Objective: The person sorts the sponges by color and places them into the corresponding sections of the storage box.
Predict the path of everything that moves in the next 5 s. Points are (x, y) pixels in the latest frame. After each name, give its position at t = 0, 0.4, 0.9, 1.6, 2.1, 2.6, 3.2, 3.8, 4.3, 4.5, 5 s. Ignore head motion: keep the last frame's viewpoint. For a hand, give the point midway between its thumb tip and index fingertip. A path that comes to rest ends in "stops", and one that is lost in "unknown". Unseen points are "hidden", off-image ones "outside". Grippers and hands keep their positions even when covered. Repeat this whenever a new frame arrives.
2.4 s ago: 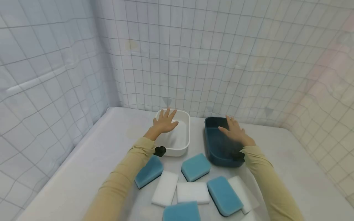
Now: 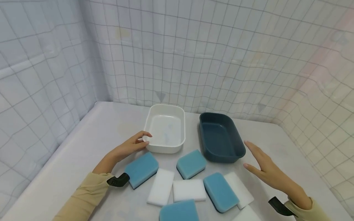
blue sponge with dark scouring pad: (221, 192) (221, 192) (221, 192) (219, 191) (218, 191) (220, 191) (223, 187) (221, 176) (216, 158) (210, 149) (201, 136)
right hand: (239, 153) (230, 169) (218, 184) (209, 193) (210, 190) (212, 189) (215, 185) (214, 176) (210, 159) (206, 151) (197, 137)

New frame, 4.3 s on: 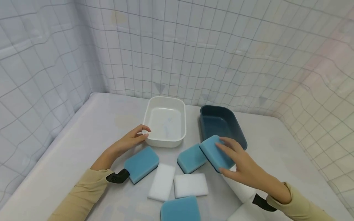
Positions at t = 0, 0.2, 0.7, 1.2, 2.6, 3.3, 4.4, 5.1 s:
blue sponge with dark scouring pad: (217, 153) (212, 145) (203, 131) (193, 124) (171, 115) (167, 119) (168, 122) (168, 122)
right hand: (212, 155) (208, 147) (199, 133) (189, 124) (166, 117) (163, 119) (169, 122) (177, 132)

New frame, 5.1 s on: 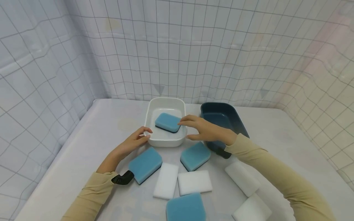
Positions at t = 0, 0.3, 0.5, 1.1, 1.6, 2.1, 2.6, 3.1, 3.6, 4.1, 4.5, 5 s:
blue sponge with dark scouring pad: (195, 156) (195, 156) (195, 156) (195, 156) (196, 157) (195, 157) (194, 157) (192, 150) (185, 140) (175, 126) (168, 121) (167, 125)
right hand: (177, 131) (182, 137) (185, 143) (191, 154) (193, 158) (193, 157) (192, 156) (191, 150) (184, 141) (173, 128) (165, 123) (163, 127)

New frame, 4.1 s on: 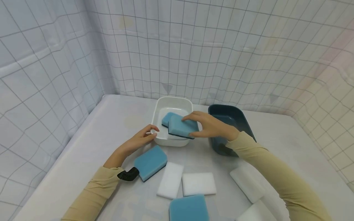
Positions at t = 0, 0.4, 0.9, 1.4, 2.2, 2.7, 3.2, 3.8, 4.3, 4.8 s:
blue sponge with dark scouring pad: (183, 126) (176, 121) (175, 125) (174, 127) (177, 123) stops
right hand: (181, 128) (173, 123) (171, 126) (170, 129) (173, 124) (173, 123) (173, 123) (173, 122) (172, 123) (166, 129)

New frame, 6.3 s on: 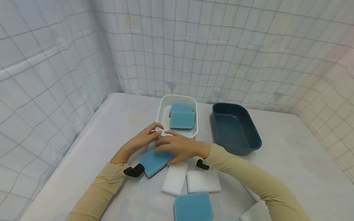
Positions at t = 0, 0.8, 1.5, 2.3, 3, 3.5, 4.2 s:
blue sponge with dark scouring pad: (155, 160) (158, 160) (159, 158) (163, 143) (180, 125) stops
right hand: (156, 159) (157, 159) (159, 157) (164, 144) (177, 126) stops

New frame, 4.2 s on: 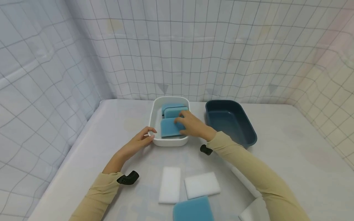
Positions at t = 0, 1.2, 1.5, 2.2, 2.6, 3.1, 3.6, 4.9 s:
blue sponge with dark scouring pad: (193, 210) (193, 210) (193, 211) (193, 209) (194, 209) (192, 180) (189, 149) (178, 124)
right hand: (172, 128) (189, 202) (190, 214) outside (195, 219) (198, 182) (193, 152) (179, 126)

